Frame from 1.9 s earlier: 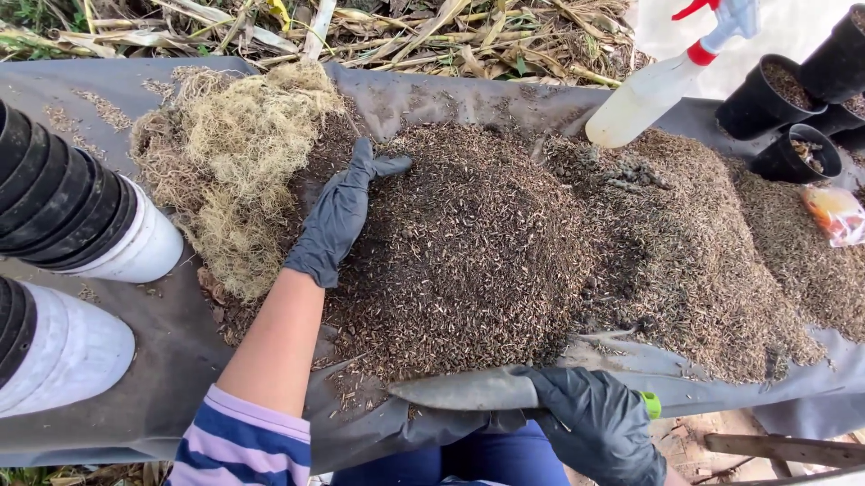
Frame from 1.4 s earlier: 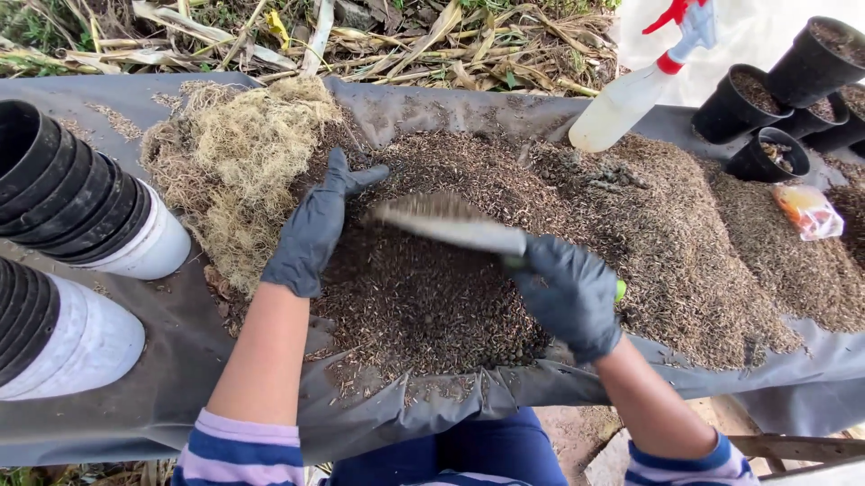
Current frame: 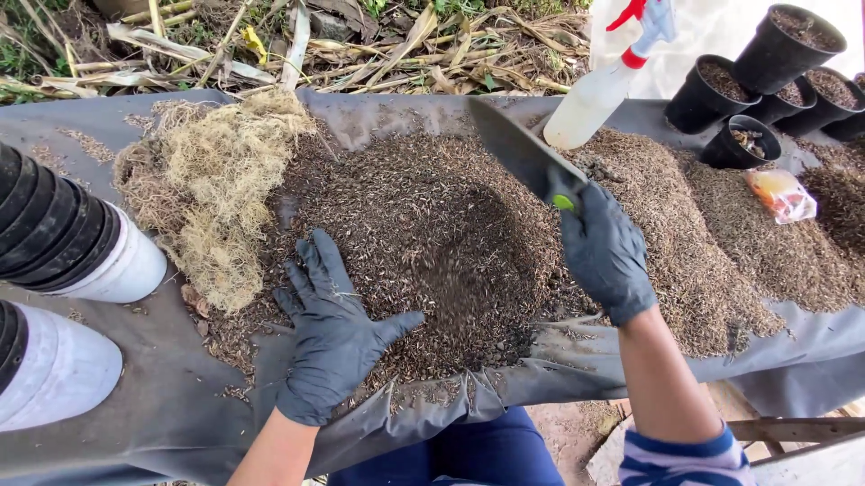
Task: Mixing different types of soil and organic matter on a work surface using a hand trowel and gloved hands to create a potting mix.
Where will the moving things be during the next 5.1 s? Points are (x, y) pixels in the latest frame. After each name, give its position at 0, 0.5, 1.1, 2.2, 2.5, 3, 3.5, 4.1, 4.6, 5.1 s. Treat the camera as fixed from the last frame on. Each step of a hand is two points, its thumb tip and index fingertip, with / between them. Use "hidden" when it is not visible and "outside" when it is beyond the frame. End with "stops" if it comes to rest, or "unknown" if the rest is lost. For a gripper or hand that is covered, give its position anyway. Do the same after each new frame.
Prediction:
metal hand trowel with green-tipped handle: (541, 167) (560, 243) (524, 130) (513, 130) (550, 192) (528, 200) stops
heap of dark soil and rice husk mix: (426, 257) (422, 254) (424, 252) (423, 258) (422, 260) (415, 267) (421, 266) (418, 272) (407, 270) (421, 265)
left hand: (419, 310)/(323, 225) (434, 332)/(364, 214) (356, 186)/(330, 158) (353, 194)/(341, 164) (402, 212)/(387, 158) (400, 197)/(379, 167) (393, 209)/(404, 168) (355, 194)/(357, 165) (366, 199)/(339, 175) (328, 182)/(320, 163)
right hand: (558, 215)/(569, 207) (542, 290)/(547, 299) (534, 153)/(543, 143) (527, 158)/(533, 151) (556, 216)/(563, 209) (425, 182)/(405, 165) (426, 208)/(415, 205) (417, 154)/(421, 150) (257, 111)/(249, 103) (541, 221)/(540, 199)

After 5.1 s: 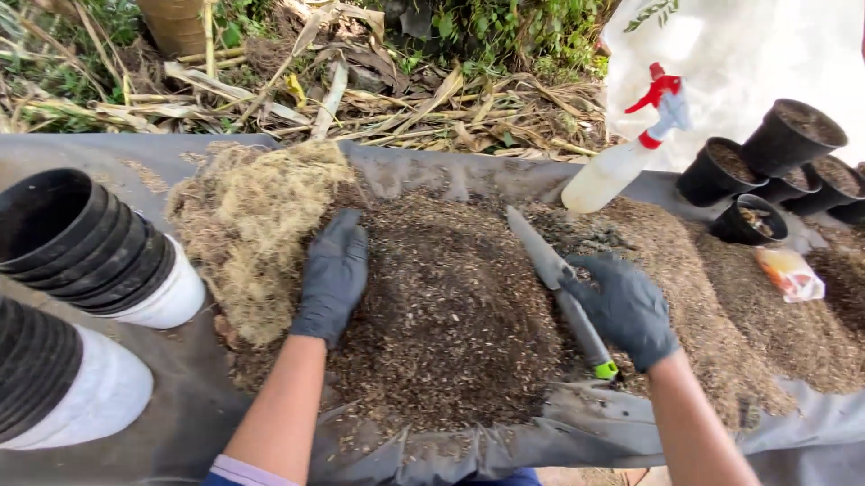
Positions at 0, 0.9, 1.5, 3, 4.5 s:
metal hand trowel with green-tipped handle: (557, 277) (552, 272) (554, 272) (565, 273) (544, 223)
left hand: (364, 228)/(357, 210) (340, 198)/(335, 180) (369, 216)/(375, 194) (414, 267)/(433, 253) (382, 223)/(378, 224)
right hand: (561, 281)/(561, 259) (552, 310)/(557, 274) (554, 311)/(557, 275) (558, 312)/(565, 274) (550, 251)/(556, 233)

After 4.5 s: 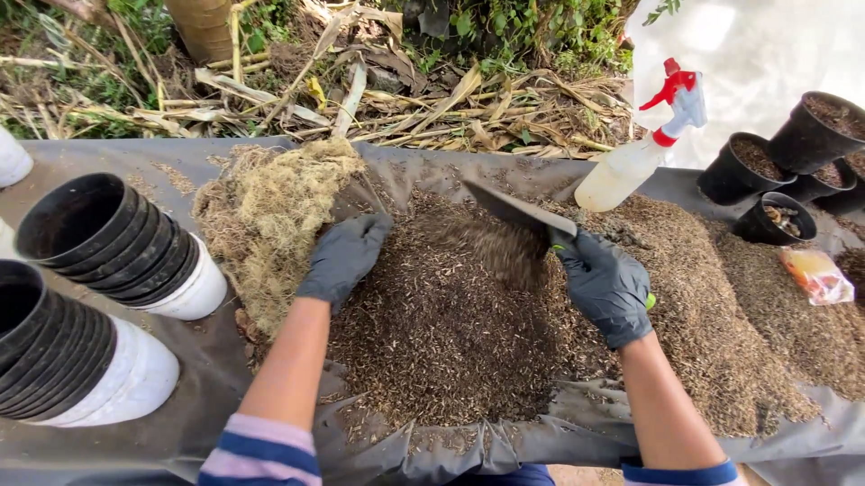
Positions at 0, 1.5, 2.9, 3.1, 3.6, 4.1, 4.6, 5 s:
metal hand trowel with green-tipped handle: (551, 225) (522, 351) (399, 371) (418, 323) (582, 310) (551, 332) (514, 312) (552, 304)
heap of dark soil and rice husk mix: (439, 311) (434, 311) (438, 301) (440, 292) (450, 306) (442, 314) (447, 310) (456, 315)
left hand: (390, 225)/(387, 226) (331, 211)/(351, 213) (280, 201)/(344, 203) (297, 204)/(357, 208) (406, 238)/(397, 215) (500, 267)/(497, 222) (443, 289)/(448, 257) (467, 279)/(469, 237)
right hand: (557, 253)/(564, 236) (538, 375)/(556, 323) (446, 394)/(417, 349) (467, 353)/(446, 305) (581, 356)/(617, 323) (556, 382)/(554, 358) (514, 368)/(514, 341) (567, 339)/(561, 314)

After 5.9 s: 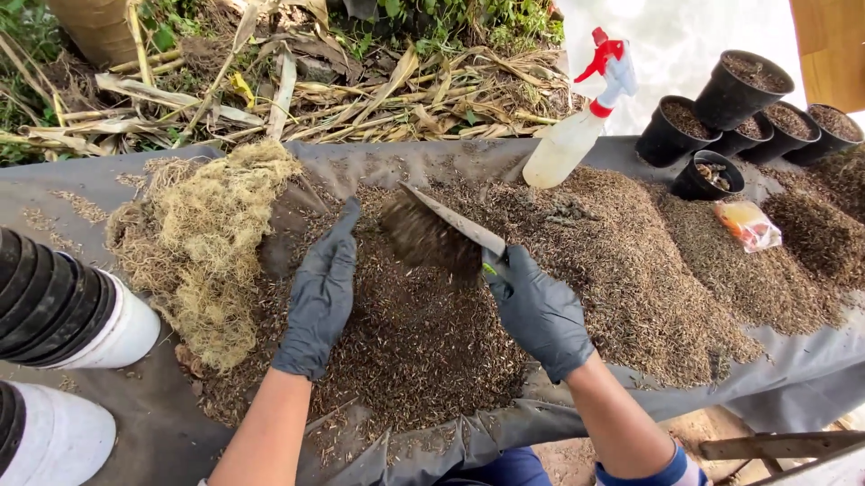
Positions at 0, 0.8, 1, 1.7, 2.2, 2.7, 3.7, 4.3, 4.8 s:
metal hand trowel with green-tipped handle: (484, 240) (518, 394) (473, 380) (543, 257) (561, 256) (560, 264) (550, 267) (528, 244) (532, 258)
heap of dark soil and rice husk mix: (412, 311) (415, 303) (411, 296) (415, 303) (418, 312) (409, 308) (391, 304) (411, 310) (411, 310)
left hand: (369, 222)/(354, 203) (310, 230)/(327, 219) (290, 227)/(327, 210) (347, 231)/(356, 203) (430, 253)/(407, 201) (477, 264)/(455, 227) (485, 314)/(490, 268) (314, 242)/(318, 230) (281, 247)/(281, 248)
right hand: (490, 279)/(499, 263) (545, 389)/(539, 379) (503, 368)/(495, 359) (542, 290)/(554, 281) (560, 283)/(574, 279) (555, 291)/(571, 282) (548, 295)/(566, 283) (529, 273)/(540, 265) (524, 276)/(536, 266)

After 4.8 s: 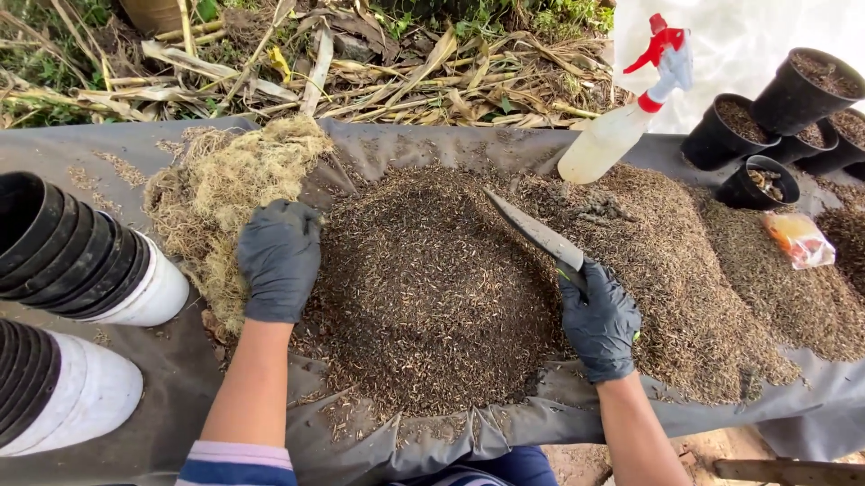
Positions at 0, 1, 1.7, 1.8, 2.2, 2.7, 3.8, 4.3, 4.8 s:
metal hand trowel with green-tipped handle: (562, 252) (560, 254) (505, 165) (490, 160) (467, 177) (529, 218) (527, 201) (592, 212) (573, 236)
left hand: (309, 221)/(309, 223) (386, 195)/(395, 192) (349, 199)/(342, 187) (349, 199)/(343, 186) (370, 211)/(360, 201) (380, 210)/(373, 197) (383, 210)/(377, 195) (386, 228)/(377, 201) (387, 227)/(376, 203)
right hand: (552, 271)/(565, 261) (559, 277)/(570, 267) (514, 183)/(519, 175) (503, 175)/(503, 169) (472, 193)/(482, 188) (542, 244)/(551, 230) (531, 226)/(547, 221) (592, 241)/(607, 231) (572, 259)/(585, 256)

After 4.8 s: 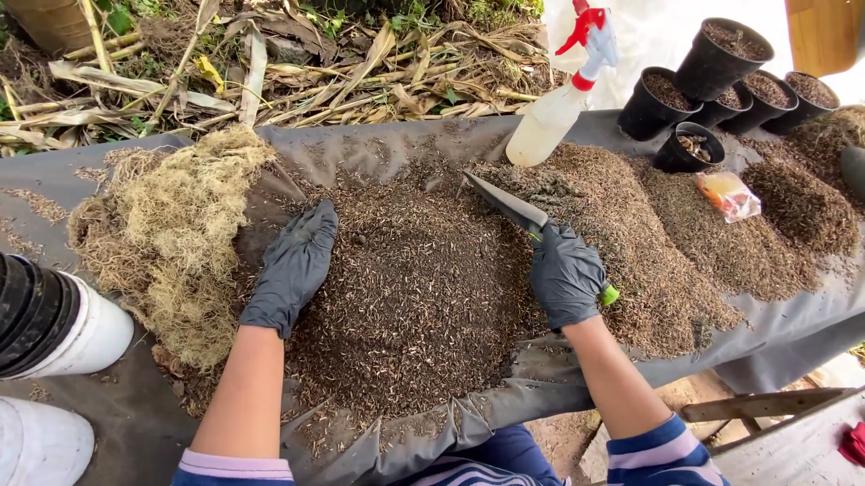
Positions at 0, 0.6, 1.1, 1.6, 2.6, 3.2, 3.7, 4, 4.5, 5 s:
metal hand trowel with green-tipped handle: (530, 219) (520, 237) (500, 288) (491, 310) (416, 162) (420, 163) (450, 190) (481, 188) (485, 249) (521, 214)
left hand: (344, 233)/(331, 210) (332, 218)/(344, 206) (337, 221)/(341, 205) (339, 225)/(339, 203) (322, 204)/(324, 191) (279, 198)/(299, 189) (347, 247)/(340, 235) (304, 234)/(320, 227) (316, 235)/(314, 202) (387, 276)/(370, 232)
right hand: (532, 241)/(544, 237) (534, 266)/(542, 261) (521, 290)/(519, 275) (512, 303)/(512, 303) (433, 173)/(432, 169) (438, 177)/(441, 164) (467, 205)/(467, 207) (496, 201)/(494, 188) (516, 248)/(491, 238) (534, 219)/(538, 210)

